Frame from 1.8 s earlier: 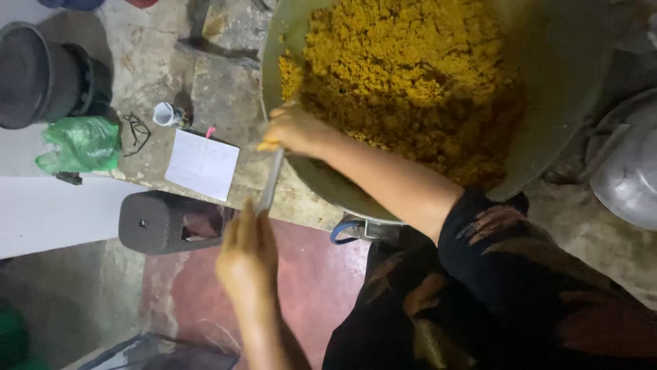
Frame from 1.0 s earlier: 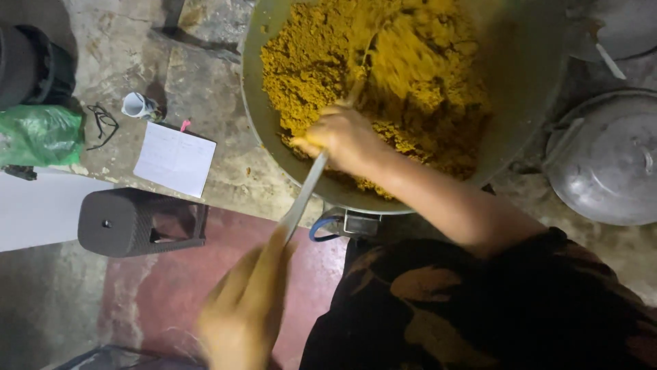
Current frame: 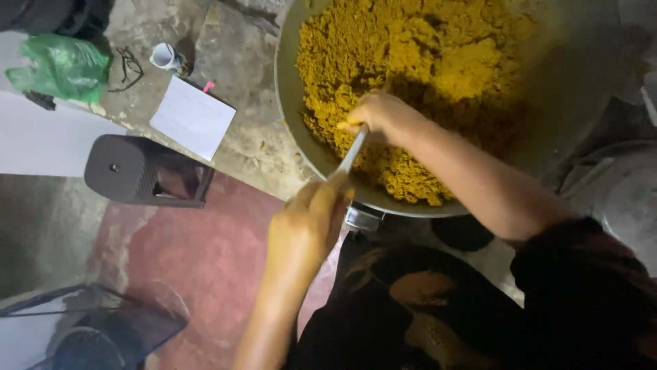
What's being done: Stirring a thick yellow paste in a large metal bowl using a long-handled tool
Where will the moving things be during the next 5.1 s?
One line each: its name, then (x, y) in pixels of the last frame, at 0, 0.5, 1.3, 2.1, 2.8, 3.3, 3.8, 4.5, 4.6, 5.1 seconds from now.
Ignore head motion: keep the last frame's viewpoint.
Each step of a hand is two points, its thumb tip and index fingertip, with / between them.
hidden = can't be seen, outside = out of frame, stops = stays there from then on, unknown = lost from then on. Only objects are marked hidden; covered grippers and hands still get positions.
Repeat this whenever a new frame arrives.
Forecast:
long-handled metal spatula: (361, 137) (274, 134) (354, 165) (380, 221) (361, 221) (345, 211) (350, 206) (353, 200) (358, 198) (359, 163)
left hand: (350, 198)/(347, 177) (287, 226)/(279, 211) (324, 251)/(323, 231) (356, 308)/(351, 289) (343, 244)/(346, 240) (328, 248)/(325, 242) (334, 241)/(327, 237) (332, 245)/(317, 246) (333, 243)/(324, 248) (326, 200)/(333, 206)
right hand: (350, 149)/(365, 148) (244, 132)/(269, 131) (331, 153)/(349, 159) (374, 208)/(384, 215) (389, 214)/(361, 179) (346, 243)/(332, 183) (356, 242)/(334, 185) (376, 201)/(353, 191) (371, 194)/(352, 185) (364, 164)/(367, 153)

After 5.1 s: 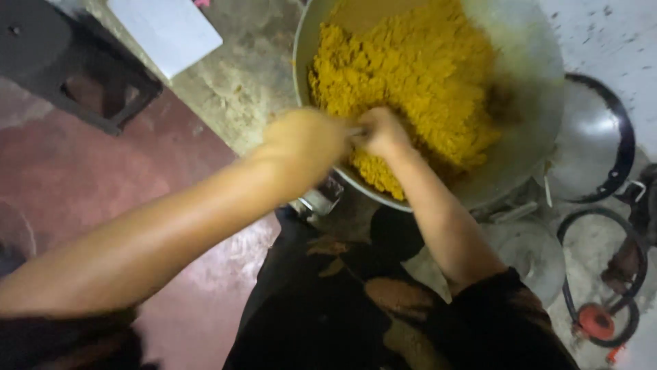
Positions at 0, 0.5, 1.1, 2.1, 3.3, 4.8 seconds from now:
long-handled metal spatula: (359, 132) (337, 134) (410, 142) (422, 173) (348, 132) (356, 139)
left hand: (334, 139)/(334, 150) (252, 177)/(252, 174) (354, 155)/(370, 140) (376, 186)/(374, 172) (300, 194)/(302, 172) (316, 201)/(313, 180)
right hand: (351, 142)/(357, 133) (330, 141)/(341, 140) (403, 141)/(405, 143) (419, 180)/(422, 180) (344, 132)/(341, 123) (351, 141)/(360, 136)

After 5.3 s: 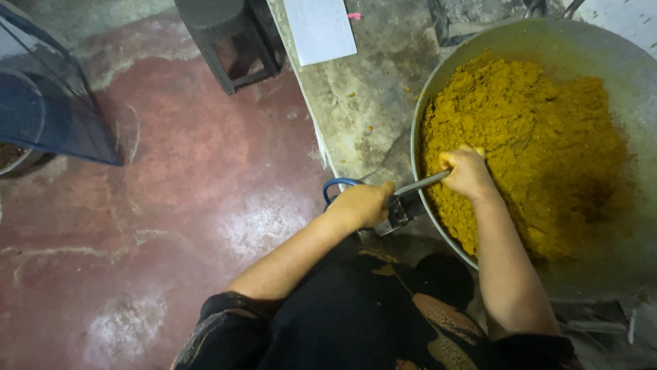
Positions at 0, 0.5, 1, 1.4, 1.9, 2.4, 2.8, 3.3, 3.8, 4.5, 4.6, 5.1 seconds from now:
long-handled metal spatula: (446, 174) (445, 171) (439, 171) (443, 170) (442, 170) (443, 172) (443, 172) (451, 189) (476, 228) (468, 132) (466, 126) (474, 133)
left hand: (386, 212)/(387, 195) (386, 209)/(389, 193) (381, 209)/(383, 189) (387, 208)/(387, 188) (384, 208)/(381, 190) (387, 210)/(383, 195) (382, 207)/(383, 196) (382, 226)/(379, 209) (403, 201)/(405, 204) (375, 126)/(370, 129) (387, 146)/(389, 131) (382, 162)/(413, 145)
right hand: (438, 174)/(447, 172) (446, 169)/(447, 165) (436, 167)/(438, 163) (438, 166)/(441, 166) (438, 167)/(442, 166) (440, 171)/(444, 172) (445, 171)/(442, 166) (446, 187)/(453, 187) (455, 233)/(462, 228) (455, 128)/(466, 129) (458, 126)/(459, 122) (450, 122)/(463, 124)

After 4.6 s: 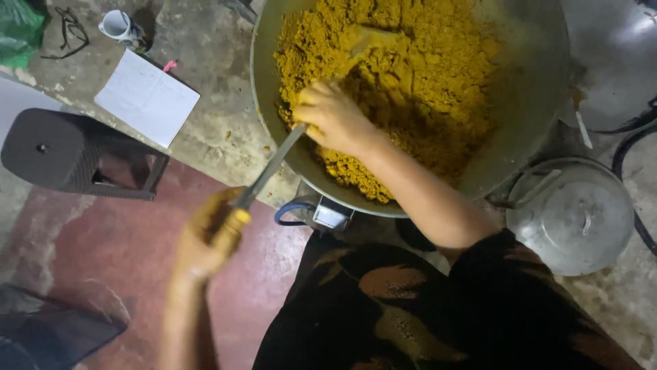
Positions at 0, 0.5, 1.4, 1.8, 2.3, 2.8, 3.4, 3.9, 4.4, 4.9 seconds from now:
long-handled metal spatula: (302, 127) (309, 134) (332, 141) (314, 137) (359, 145) (279, 97) (315, 146) (306, 79) (241, 101) (326, 77)
left hand: (245, 214)/(242, 192) (251, 235)/(260, 202) (292, 198)/(286, 184) (264, 219)/(254, 200) (317, 193)/(312, 182) (252, 153)/(243, 148) (239, 234)/(237, 213) (284, 127)/(277, 119) (195, 177)/(187, 161) (306, 123)/(296, 103)
right hand: (301, 125)/(297, 124) (286, 134)/(299, 125) (332, 141)/(334, 142) (288, 128)/(316, 138) (341, 142)/(360, 152) (259, 93)/(281, 101) (301, 141)/(289, 138) (290, 79)/(309, 85) (214, 106)/(250, 112) (311, 79)/(328, 88)

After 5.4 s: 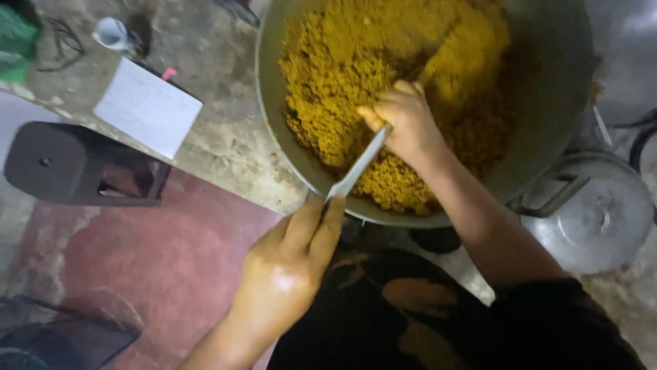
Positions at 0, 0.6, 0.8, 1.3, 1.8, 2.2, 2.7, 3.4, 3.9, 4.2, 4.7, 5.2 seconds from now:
long-handled metal spatula: (385, 132) (279, 118) (327, 89) (381, 96) (268, 128) (342, 80) (336, 143) (354, 108) (321, 194) (295, 177) (382, 151) (275, 179)
left hand: (320, 232)/(339, 200) (252, 182)/(249, 174) (299, 135)/(288, 120) (322, 191)/(344, 158) (256, 212)/(242, 198) (312, 126)/(306, 108) (296, 269)/(301, 239) (327, 194)/(332, 166) (285, 345)/(291, 311) (274, 264)/(273, 242) (360, 245)/(368, 226) (314, 287)/(302, 294)
right hand: (359, 112)/(384, 131) (259, 118)/(281, 123) (328, 96)/(326, 93) (346, 77)/(365, 89) (236, 117)/(269, 126) (334, 79)/(336, 79) (303, 113)/(314, 119) (337, 101)/(341, 105) (280, 169)/(309, 173) (274, 170)/(299, 175) (351, 131)/(377, 144) (237, 167)/(271, 176)

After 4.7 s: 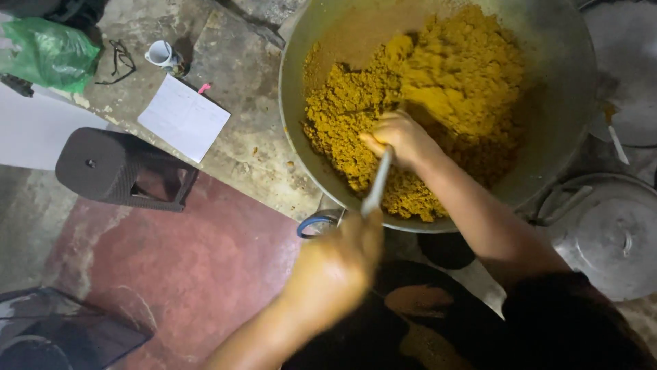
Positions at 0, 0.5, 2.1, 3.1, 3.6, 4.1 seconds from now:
long-handled metal spatula: (389, 152) (290, 165) hidden (304, 196) (351, 159) (374, 122)
left hand: (363, 231)/(370, 214) (316, 252)/(306, 256) unknown
right hand: (363, 137)/(387, 149) (259, 158)/(287, 169) (343, 91)/(339, 82) (285, 179)/(309, 192) (337, 144)/(355, 156) (376, 123)/(377, 126)

